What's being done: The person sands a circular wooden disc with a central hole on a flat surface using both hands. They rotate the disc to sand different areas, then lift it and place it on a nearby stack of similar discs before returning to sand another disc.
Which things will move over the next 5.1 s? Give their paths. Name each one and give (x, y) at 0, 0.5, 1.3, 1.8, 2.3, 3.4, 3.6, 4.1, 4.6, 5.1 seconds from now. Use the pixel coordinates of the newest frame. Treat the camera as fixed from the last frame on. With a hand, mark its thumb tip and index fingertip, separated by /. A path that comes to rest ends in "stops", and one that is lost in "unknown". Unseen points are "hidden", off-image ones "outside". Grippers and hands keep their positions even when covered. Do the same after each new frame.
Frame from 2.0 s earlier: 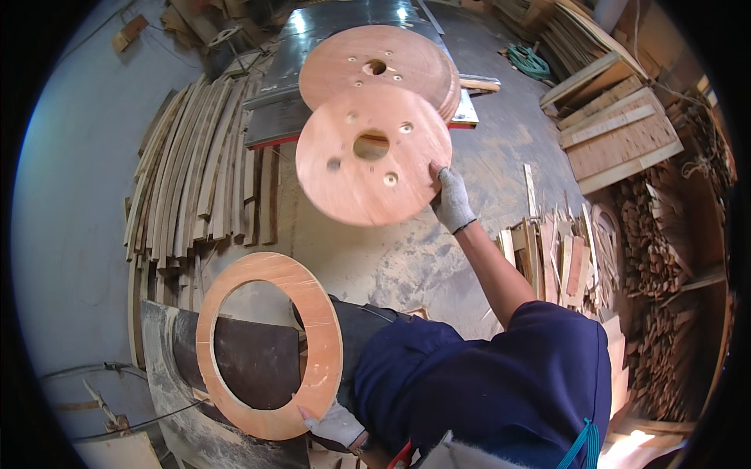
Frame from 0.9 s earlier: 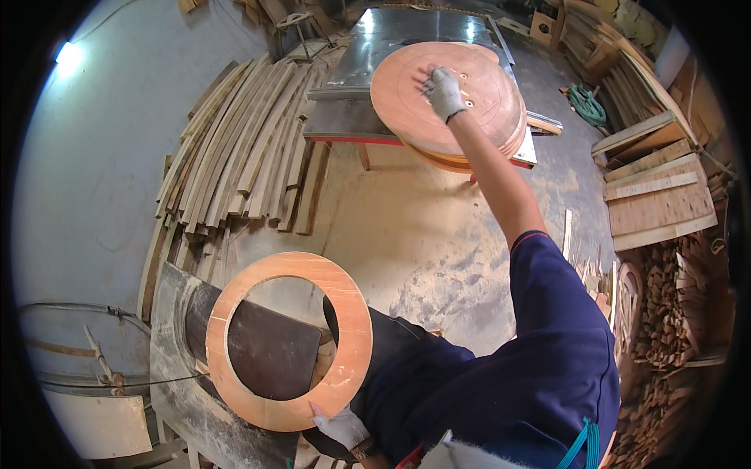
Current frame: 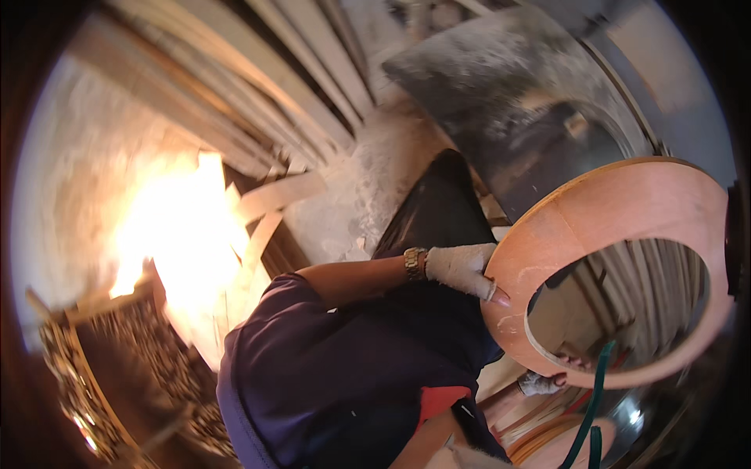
plywood ring: (613, 284) (378, 109) (206, 320) hidden hidden hidden hidden hidden hidden hidden
large wooden disc with central hole: (575, 451) (575, 451) (575, 451) (575, 451) (575, 451) (555, 446) (571, 406) (554, 245) (566, 221) (570, 216)
left hand: (503, 303)/(523, 285) (330, 219)/(344, 190) (246, 302)/(239, 296) (386, 155)/(383, 155) (401, 150)/(396, 148) (385, 130)/(387, 123) (457, 174)/(456, 154) (482, 228)/(495, 182) (483, 226)/(496, 172) (488, 221)/(498, 167)
right hand: (562, 381)/(586, 367) (518, 183)/(527, 123) (468, 171)/(450, 170) (539, 302)/(534, 290) (542, 429)/(547, 416) (512, 449)/(517, 440) (503, 447)/(509, 437) (547, 330)/(546, 320) (566, 300)/(568, 291) (572, 291)/(572, 288)

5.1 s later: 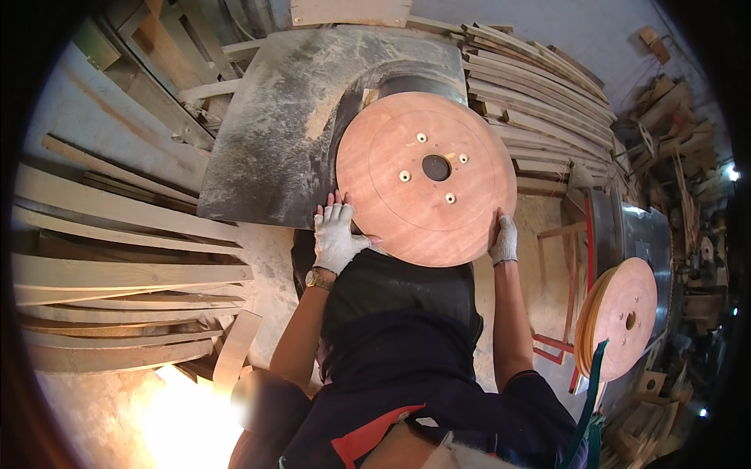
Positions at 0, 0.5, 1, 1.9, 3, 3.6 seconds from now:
large wooden disc with central hole: (432, 174) (426, 170) (425, 161) (425, 141) (427, 135) (426, 134)
left hand: (378, 241)/(346, 196) (367, 229)/(337, 182) (360, 214)/(334, 166) (360, 186)/(330, 145) (384, 195)/(346, 168) (381, 191)/(346, 167)
right hand: (498, 212)/(495, 211) (491, 210)/(491, 215) (488, 202)/(486, 204) (485, 180)/(482, 182) stops

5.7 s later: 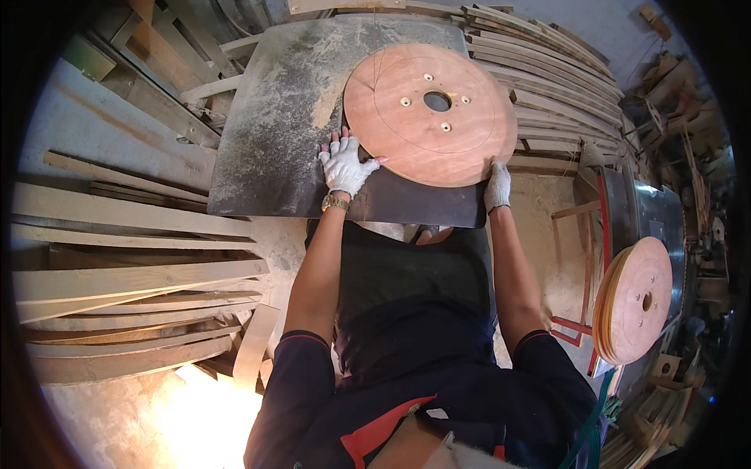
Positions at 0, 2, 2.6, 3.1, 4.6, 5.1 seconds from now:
right hand: (494, 158)/(489, 154) (500, 165)/(497, 172) stops

